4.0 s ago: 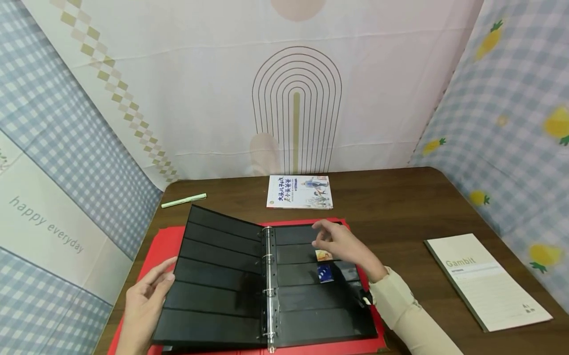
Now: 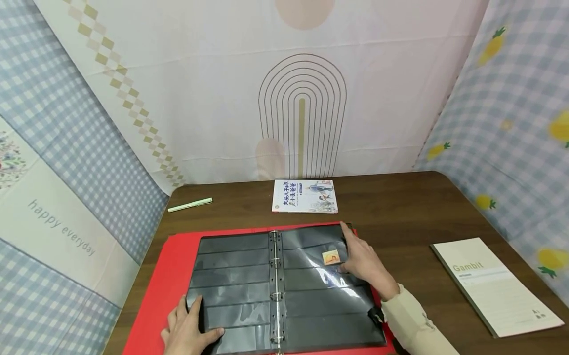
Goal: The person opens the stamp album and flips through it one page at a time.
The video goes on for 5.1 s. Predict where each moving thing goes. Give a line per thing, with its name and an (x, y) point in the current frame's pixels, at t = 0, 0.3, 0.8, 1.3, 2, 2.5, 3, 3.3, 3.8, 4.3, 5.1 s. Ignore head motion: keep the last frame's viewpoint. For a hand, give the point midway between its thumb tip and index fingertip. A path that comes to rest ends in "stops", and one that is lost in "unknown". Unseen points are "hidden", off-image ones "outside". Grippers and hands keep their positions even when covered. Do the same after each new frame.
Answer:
black album page with orange and dark blue stamps: (327, 284) (328, 282) (328, 281) (328, 279) (327, 276) (323, 273) (308, 271) (303, 271) (287, 274) (269, 274) (256, 277)
left hand: (214, 314) (214, 314) (214, 314) (215, 313) (215, 312) (215, 312) (215, 313) (215, 313) (214, 313) (215, 312) (215, 283)
right hand: (344, 244) (353, 241) (357, 247) (354, 242) (350, 236) (336, 232) (314, 225) (303, 223) (277, 224) (257, 227) (232, 238)

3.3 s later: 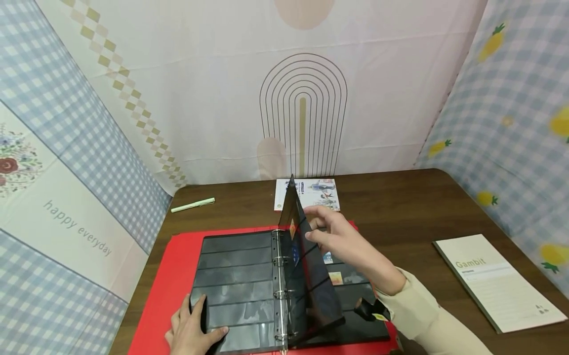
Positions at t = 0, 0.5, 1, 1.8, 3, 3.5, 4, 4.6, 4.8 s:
black album page with orange and dark blue stamps: (306, 268) (290, 272) (272, 271) (260, 275) (245, 282) (245, 279) (249, 273) (244, 272) (239, 274)
left hand: (219, 311) (218, 312) (219, 311) (219, 281) (219, 264) (219, 261) (226, 254) (224, 251) (216, 254)
right hand: (305, 221) (280, 223) (260, 225) (236, 237) (259, 235) (296, 231) (316, 237) (326, 245) (327, 245)

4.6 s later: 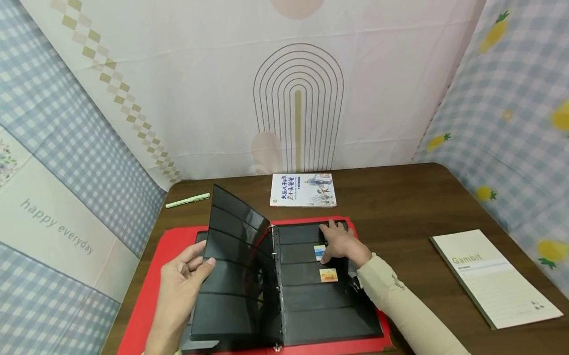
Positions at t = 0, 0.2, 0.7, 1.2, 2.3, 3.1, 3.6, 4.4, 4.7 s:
black album page with orange and dark blue stamps: (236, 270) (232, 273) (228, 275) (224, 274) (220, 280) (223, 285) (230, 287) stops
left hand: (216, 249) (208, 253) (202, 253) (191, 254) (184, 275) (186, 289) (197, 298) (209, 311) (210, 310)

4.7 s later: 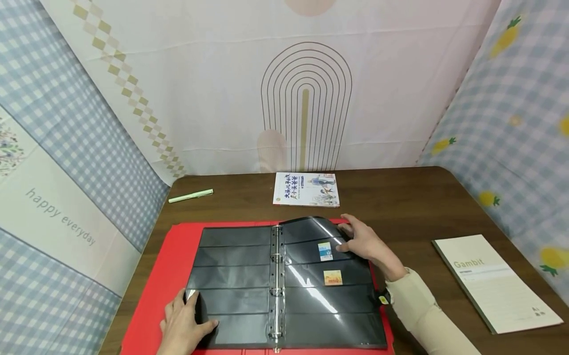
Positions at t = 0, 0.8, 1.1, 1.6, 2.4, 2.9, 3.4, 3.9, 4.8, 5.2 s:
black album page with light blue and orange stamps: (329, 280) (329, 280) (329, 277) (329, 276) (327, 270) (318, 265) (314, 264) (301, 261) (280, 264) (267, 268)
right hand: (341, 231) (364, 238) (360, 247) (356, 241) (349, 231) (334, 224) (319, 215) (296, 212) (273, 214) (263, 217)

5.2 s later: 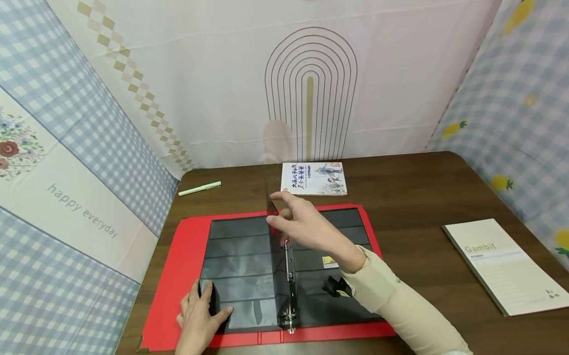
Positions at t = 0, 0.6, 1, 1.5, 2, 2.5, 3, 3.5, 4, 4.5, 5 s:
black album page with light blue and orange stamps: (276, 256) (269, 262) (263, 261) (260, 262) (247, 263) (240, 266) (237, 268) (237, 272) (239, 272) stops
left hand: (224, 295) (233, 260) (242, 254) (247, 242) (217, 247) (207, 252) (202, 260) (198, 265) (200, 270) (202, 273) (204, 277)
right hand: (270, 207) (256, 213) (247, 213) (247, 213) (265, 211) (290, 207) (310, 200) (325, 201) (334, 200) (339, 204) (340, 209)

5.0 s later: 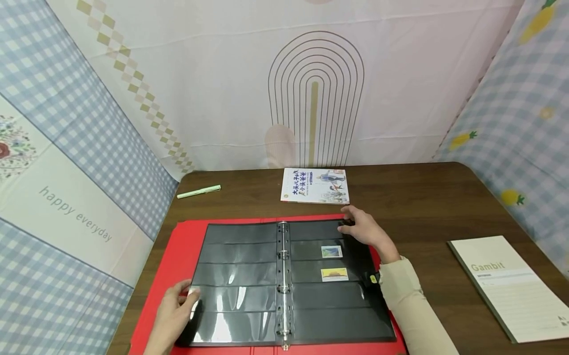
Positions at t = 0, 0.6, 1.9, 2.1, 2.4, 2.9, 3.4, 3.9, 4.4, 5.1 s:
left hand: (198, 284) (207, 290) (235, 298) stops
right hand: (341, 218) (343, 226) (344, 241) (345, 240) (343, 242) (343, 245) (346, 238) (358, 233) (362, 227) (370, 236)

